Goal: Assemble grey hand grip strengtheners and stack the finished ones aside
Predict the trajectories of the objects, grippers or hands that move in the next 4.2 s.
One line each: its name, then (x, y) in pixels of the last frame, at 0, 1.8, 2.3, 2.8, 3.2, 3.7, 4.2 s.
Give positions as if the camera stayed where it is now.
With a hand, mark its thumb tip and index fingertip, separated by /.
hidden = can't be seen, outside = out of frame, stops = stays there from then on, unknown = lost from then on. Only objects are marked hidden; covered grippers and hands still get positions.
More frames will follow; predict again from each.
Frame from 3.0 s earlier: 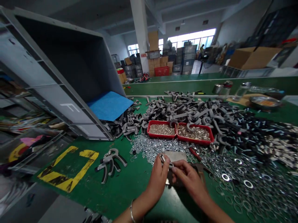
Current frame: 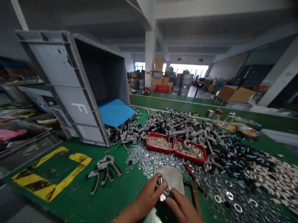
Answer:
grey grip handle with metal spring adjuster: (164, 189) (174, 187) (168, 178) (168, 178) (169, 179) stops
wooden-handled claw hammer: (196, 198) (196, 198) (196, 198) (196, 194) (197, 189) (199, 179) (193, 177)
left hand: (166, 184)/(166, 188) (176, 184)/(176, 183) (186, 150)/(185, 148) (182, 146)/(184, 145) (170, 170)/(168, 172) (169, 169)/(167, 171) (171, 171)/(169, 173)
right hand: (168, 196)/(162, 212) (178, 197)/(174, 211) unknown

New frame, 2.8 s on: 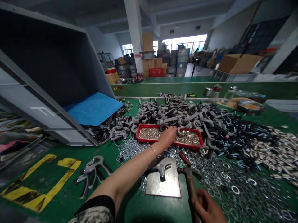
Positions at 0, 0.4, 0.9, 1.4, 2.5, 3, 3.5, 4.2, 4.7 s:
grey grip handle with metal spring adjuster: (161, 170) (162, 171) (162, 170) (164, 170) (167, 181) (168, 185) (170, 189) (167, 202) (173, 210)
grey hook-shaped grip handle: hidden hidden hidden hidden hidden hidden (148, 159) (158, 186) (163, 208)
wooden-handled claw hammer: (191, 188) (191, 187) (192, 177) (189, 176) (193, 181) stops
left hand: (174, 134)/(177, 133) (162, 162)/(160, 164) (161, 160)/(160, 163) (163, 162)/(161, 164) (169, 183)/(167, 162) (174, 117)/(176, 118) (151, 151)/(154, 153) (160, 187)/(161, 191) outside/(161, 206)

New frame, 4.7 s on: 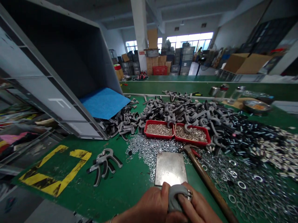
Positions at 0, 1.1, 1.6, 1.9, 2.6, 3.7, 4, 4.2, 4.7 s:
grey grip handle with metal spring adjuster: (183, 199) (173, 173) (173, 173) (173, 173) (174, 173) (175, 177) (175, 178) (175, 179) (166, 172)
grey hook-shaped grip handle: (173, 197) (168, 165) (168, 165) (168, 165) (171, 165) (172, 164) (173, 167) (170, 170) (175, 172)
wooden-handled claw hammer: (203, 175) (203, 175) (203, 175) (203, 175) (203, 175) (198, 161) (194, 172) (189, 172) (215, 187)
left hand: (184, 222)/(172, 195) (182, 132)/(182, 133) (169, 142)/(171, 142) (154, 160)/(157, 160) (171, 161)/(169, 164) (173, 178)/(175, 171) (172, 180)/(175, 170) (171, 180)/(167, 160) (169, 166)/(166, 155)
right hand: (182, 201)/(175, 195) (188, 135)/(189, 135) (186, 136)/(187, 133) (189, 137)/(187, 137) (179, 156)/(181, 160) (199, 168)/(197, 163) (199, 182)/(196, 182) (194, 180)/(191, 181) (210, 170)/(209, 172)

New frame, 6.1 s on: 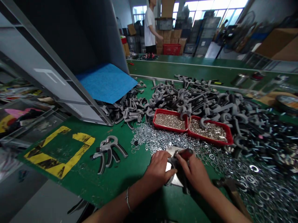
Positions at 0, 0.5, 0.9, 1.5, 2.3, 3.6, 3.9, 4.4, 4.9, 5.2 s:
grey grip handle with metal spring adjuster: (171, 168) (173, 169) (177, 164) (177, 164) (177, 175) (180, 184) (172, 178) stops
grey hook-shaped grip handle: (182, 172) (184, 170) (192, 166) (192, 166) (190, 179) (192, 176) (185, 177) stops
wooden-handled claw hammer: (237, 199) (237, 199) (237, 199) (237, 199) (237, 199) (243, 199) (231, 198) (215, 196) (194, 200) (178, 203)
small red-handled tool: (184, 154) (204, 146) hidden hidden (206, 156) stops
left hand: (175, 171)/(173, 160) (179, 169)/(175, 157) (167, 118)/(169, 119) (164, 119)/(168, 119) (167, 167)/(166, 166) (177, 169)/(181, 164) (172, 128)/(172, 127) (168, 120)/(167, 119) (175, 123)/(177, 123) (191, 141)/(193, 140)
right hand: (179, 156)/(179, 157) (203, 154)/(208, 157) (185, 127)/(186, 129) (180, 120)/(180, 121) (185, 164)/(183, 165) (214, 196)/(205, 185) unknown

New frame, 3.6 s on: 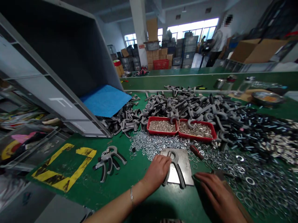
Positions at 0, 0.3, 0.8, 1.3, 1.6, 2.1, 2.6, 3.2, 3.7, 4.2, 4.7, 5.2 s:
grey grip handle with metal spring adjuster: (167, 173) (159, 168) (159, 168) (159, 168) (159, 168) (160, 165) (162, 164) (164, 163) (165, 163) (165, 164) (166, 164) (169, 168)
grey hook-shaped grip handle: (177, 166) (171, 167) (171, 167) (171, 167) (171, 167) (171, 167) (172, 166) (174, 164) (174, 164) (174, 166) (175, 167) (178, 172)
wooden-handled claw hammer: (223, 181) (215, 182) (203, 183) (184, 186) (171, 188) (186, 163) (184, 164) (192, 165) (199, 165) (194, 163) (207, 161) (208, 167)
left hand: (170, 166)/(174, 162) (163, 131)/(163, 130) (160, 125)/(159, 125) (164, 126)/(166, 126) (174, 138)/(175, 137) (159, 161)/(161, 163) (152, 154)/(154, 155) (168, 147)/(170, 151) (168, 148)/(169, 151) (170, 152)/(170, 152) (167, 159)/(165, 160) unknown

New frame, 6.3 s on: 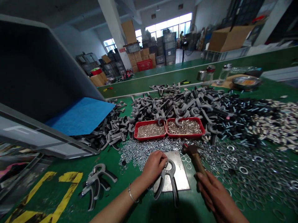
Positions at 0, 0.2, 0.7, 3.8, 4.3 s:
wooden-handled claw hammer: (198, 164) (198, 165) (198, 165) (190, 176) (190, 176)
right hand: (197, 173)/(199, 180) (197, 174)/(199, 181) (197, 174)/(199, 182) (274, 170)/(270, 171) unknown

